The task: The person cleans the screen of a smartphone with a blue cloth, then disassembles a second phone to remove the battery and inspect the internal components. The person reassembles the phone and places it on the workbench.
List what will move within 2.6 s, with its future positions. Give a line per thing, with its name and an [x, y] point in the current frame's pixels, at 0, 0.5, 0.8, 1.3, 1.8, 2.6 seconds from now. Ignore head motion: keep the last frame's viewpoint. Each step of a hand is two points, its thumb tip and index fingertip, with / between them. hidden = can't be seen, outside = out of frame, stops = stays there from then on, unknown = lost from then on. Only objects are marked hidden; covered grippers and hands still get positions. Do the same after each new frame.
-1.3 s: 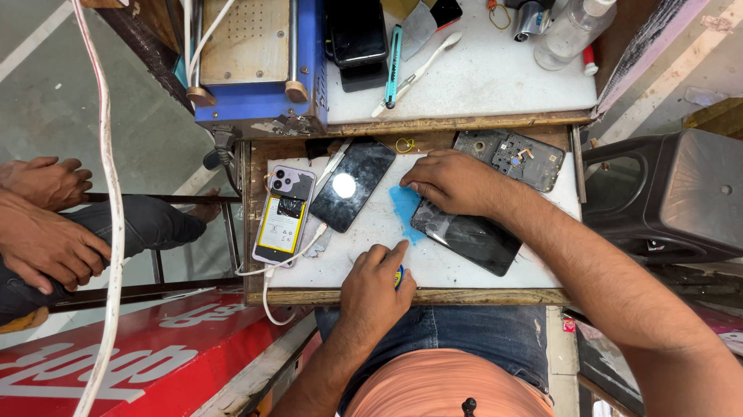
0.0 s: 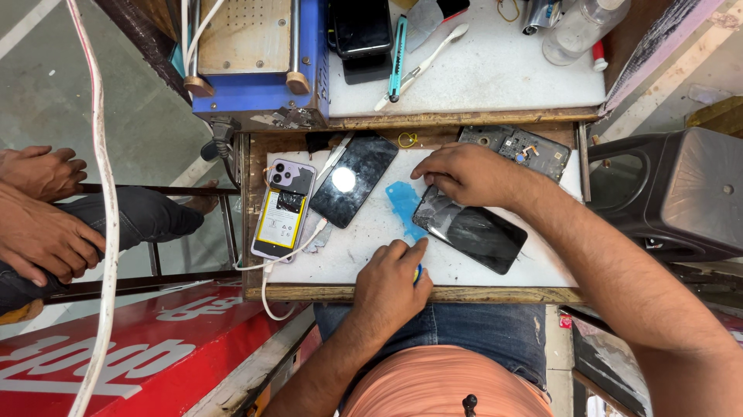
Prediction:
blue and yellow screwdriver: [417, 275] [392, 254] [387, 218] hidden hidden hidden
left hand: [425, 275]/[421, 239] [402, 253]/[402, 223] [398, 236]/[404, 211] [418, 237]/[409, 215] [425, 246]/[417, 238] [455, 260]/[465, 200]
right hand: [435, 184]/[417, 175] [465, 194]/[456, 182] [485, 207]/[482, 196] [506, 261]/[478, 194] [481, 215]/[482, 194] [486, 202]/[495, 200]

